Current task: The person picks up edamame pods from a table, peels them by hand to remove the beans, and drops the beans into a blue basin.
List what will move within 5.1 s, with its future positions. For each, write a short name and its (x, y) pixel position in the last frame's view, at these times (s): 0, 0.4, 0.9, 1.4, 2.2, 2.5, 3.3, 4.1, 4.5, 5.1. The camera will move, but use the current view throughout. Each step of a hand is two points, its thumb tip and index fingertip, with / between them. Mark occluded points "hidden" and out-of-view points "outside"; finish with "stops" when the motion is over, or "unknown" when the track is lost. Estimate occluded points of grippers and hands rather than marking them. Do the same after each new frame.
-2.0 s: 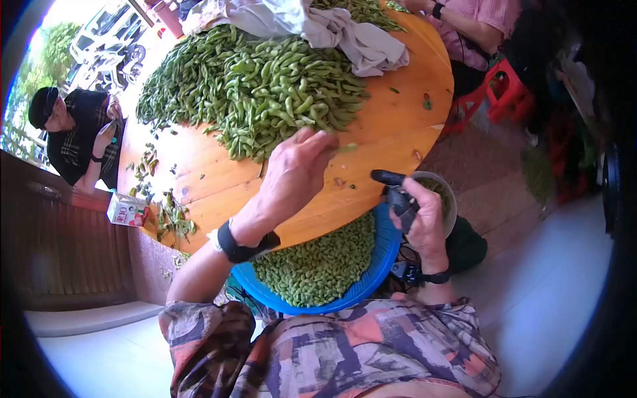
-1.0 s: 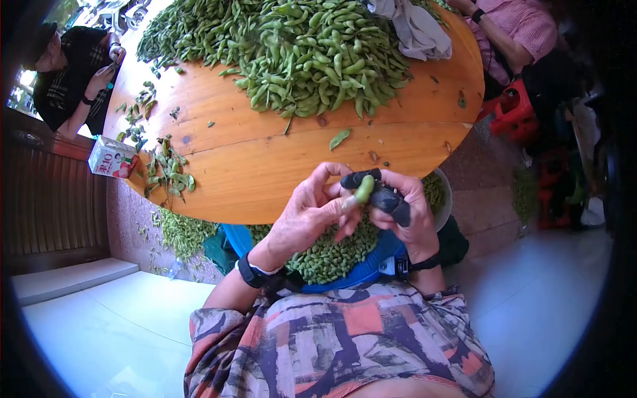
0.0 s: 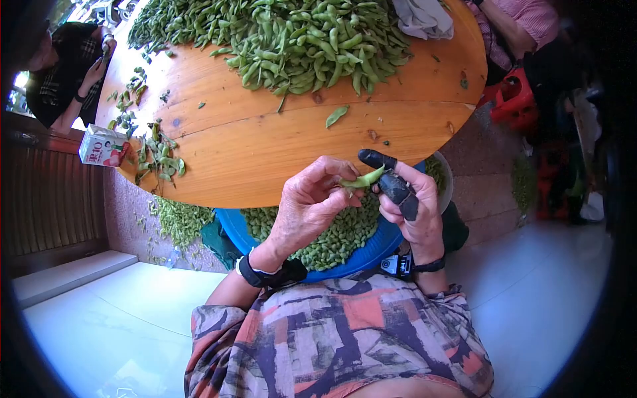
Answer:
green edamame pod: (364, 179) (360, 185) (360, 202) (355, 209) (353, 215) (441, 189) hidden hidden hidden hidden
edamame pod cluster on a stem: hidden hidden hidden hidden hidden hidden (342, 127) (365, 162) (374, 164) (367, 180)
left hand: (351, 193)/(354, 179) (354, 197)/(351, 185) (359, 205)/(347, 202) (346, 209)/(350, 217) (342, 221)/(352, 213) (330, 238)/(343, 232) (336, 148)/(337, 142) (352, 173)/(350, 179) (355, 176)/(352, 176) (364, 202)/(357, 196)
right hand: (392, 180)/(371, 158) (388, 191)/(370, 186) (390, 196)/(367, 190) (369, 223)/(363, 210) (372, 220)/(363, 215) (473, 197)/(450, 178) (369, 166)/(354, 156) (383, 172)/(363, 165) (392, 179)/(373, 181) (382, 191)/(370, 190)

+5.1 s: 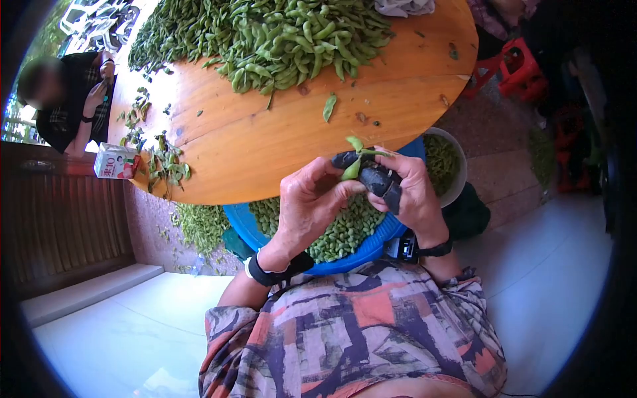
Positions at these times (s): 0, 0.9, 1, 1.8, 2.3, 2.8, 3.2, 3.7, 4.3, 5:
edamame pod cluster on a stem: (355, 161) (343, 173) (347, 174) (347, 179) (345, 180) (345, 181) (337, 186) (364, 213) (372, 183) (365, 187)
left hand: (356, 185)/(348, 179) (332, 183)/(334, 194) (338, 186)/(344, 194) (348, 193)/(351, 200) (341, 194)/(347, 204) (337, 195)/(343, 199) (330, 198)/(334, 204) (332, 208)/(342, 191) (361, 193)/(363, 200) (355, 196)/(361, 205)
right hand: (369, 169)/(358, 170) (362, 197)/(353, 187) (358, 201)/(352, 185) (366, 206)/(359, 184) (361, 192)/(349, 192) (351, 208)/(351, 188) (349, 212)/(344, 192) (378, 228)/(375, 217) (389, 207)/(387, 199) (388, 191)/(371, 198)

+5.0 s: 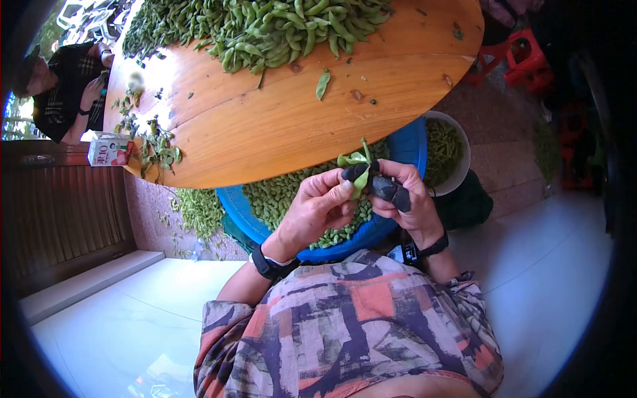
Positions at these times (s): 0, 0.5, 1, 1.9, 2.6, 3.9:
edamame pod cluster on a stem: (359, 169) (352, 168) (345, 165) hidden hidden hidden
green edamame pod: hidden hidden hidden hidden (337, 154) (349, 171)
left hand: (349, 179)/(355, 189) (339, 177)/(346, 199) (333, 189)/(345, 181) (273, 26)/(277, 15) (329, 163)/(325, 165) (334, 177)/(345, 183)
right hand: (385, 174)/(367, 182) (364, 194)/(361, 186) (361, 190)/(353, 171) (470, 148)/(466, 128) (361, 174)/(344, 158) (369, 177)/(356, 154)

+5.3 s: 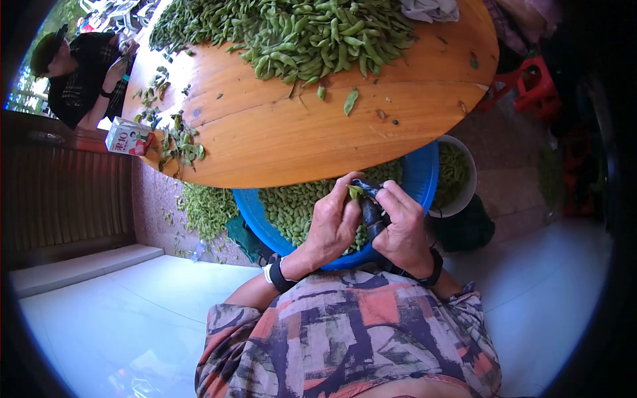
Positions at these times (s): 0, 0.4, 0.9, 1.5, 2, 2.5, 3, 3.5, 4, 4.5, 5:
green edamame pod: (355, 191) (486, 155) hidden hidden hidden hidden hidden hidden hidden hidden hidden
small green edamame pod: hidden hidden hidden hidden hidden (353, 153) (355, 157) (348, 169) (348, 175) (354, 186) (469, 163)
handful of edamame pods: hidden hidden (284, 69) (318, 93) stops
left hand: (351, 202)/(359, 176) (296, 129)/(308, 113) (264, 57)/(259, 55) (229, 41)/(233, 38) (277, 84)/(285, 71) (354, 173)/(346, 167) (345, 166)/(342, 163) (354, 180)/(349, 171) (344, 177)/(360, 192) (349, 191)/(364, 185) (327, 196)/(341, 186)
right hand: (376, 211)/(372, 195) (490, 177)/(491, 157) (485, 187)/(484, 161) (483, 176)/(482, 152) (475, 174)/(471, 153) (363, 158)/(351, 131) (373, 157)/(358, 155) (363, 178)/(356, 173) (373, 195)/(365, 179) (371, 198)/(365, 187) (480, 182)/(479, 162)

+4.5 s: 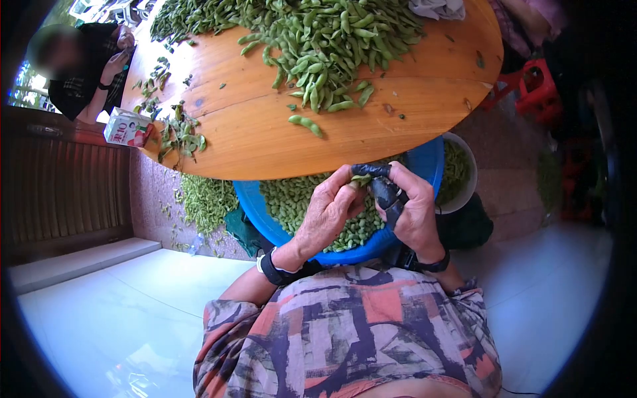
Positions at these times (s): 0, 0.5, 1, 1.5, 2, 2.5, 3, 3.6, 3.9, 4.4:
small green edamame pod: (360, 179) (473, 159) hidden hidden hidden hidden hidden hidden hidden hidden
curved green edamame pod: (307, 124) (307, 124) (354, 145) (371, 179) (369, 187) (358, 182) (350, 192) (352, 183) (360, 189) (362, 180)
left hand: (355, 184)/(370, 178) (334, 189)/(348, 179) (346, 155)/(348, 147) (358, 187)/(350, 174) (373, 202)/(365, 177) (354, 185)/(366, 180) (344, 192)/(362, 179) (353, 185)/(359, 188) (350, 186)/(361, 187) (348, 206)/(355, 193)
right hand: (377, 192)/(372, 180) (483, 179)/(483, 159) (400, 174)/(381, 167) (390, 177)/(370, 178) (384, 202)/(380, 193) (378, 210)/(374, 192) (365, 220)/(360, 194) (369, 202)/(373, 196) (376, 204)/(368, 198) (363, 191)/(367, 178)

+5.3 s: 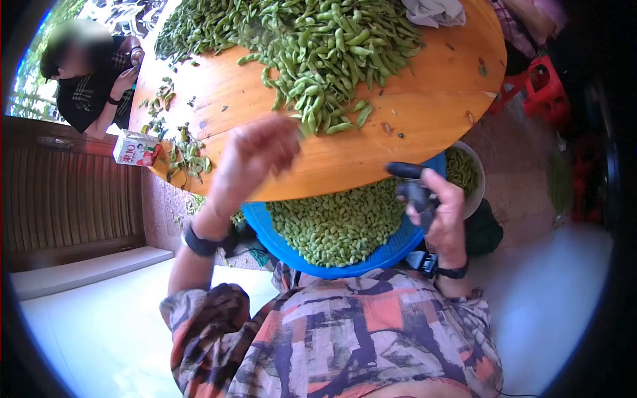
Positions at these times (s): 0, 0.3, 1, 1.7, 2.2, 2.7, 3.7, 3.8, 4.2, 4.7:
green edamame pod: (302, 130) (350, 198) (355, 209) (355, 221) (354, 221) (417, 211) hidden hidden hidden hidden
green edamame pod: hidden hidden hidden hidden hidden hidden (347, 177) (349, 181) (353, 188) (367, 198)
left hand: (291, 138)/(299, 129) (342, 203)/(346, 204) (360, 217)/(357, 216) (355, 223)/(352, 231) (355, 222)/(360, 234) (348, 256)/(359, 249) (333, 186)/(336, 189) (339, 194)/(340, 198) (342, 197)/(336, 199) (357, 211)/(362, 205)
right hand: (416, 188)/(402, 172) (371, 205)/(351, 194) (370, 219)/(362, 204) (369, 218)/(360, 200) (362, 222)/(356, 208) (456, 191)/(430, 184) (365, 190)/(347, 179) (364, 195)/(350, 192) (374, 198)/(355, 202) (381, 213)/(371, 209)

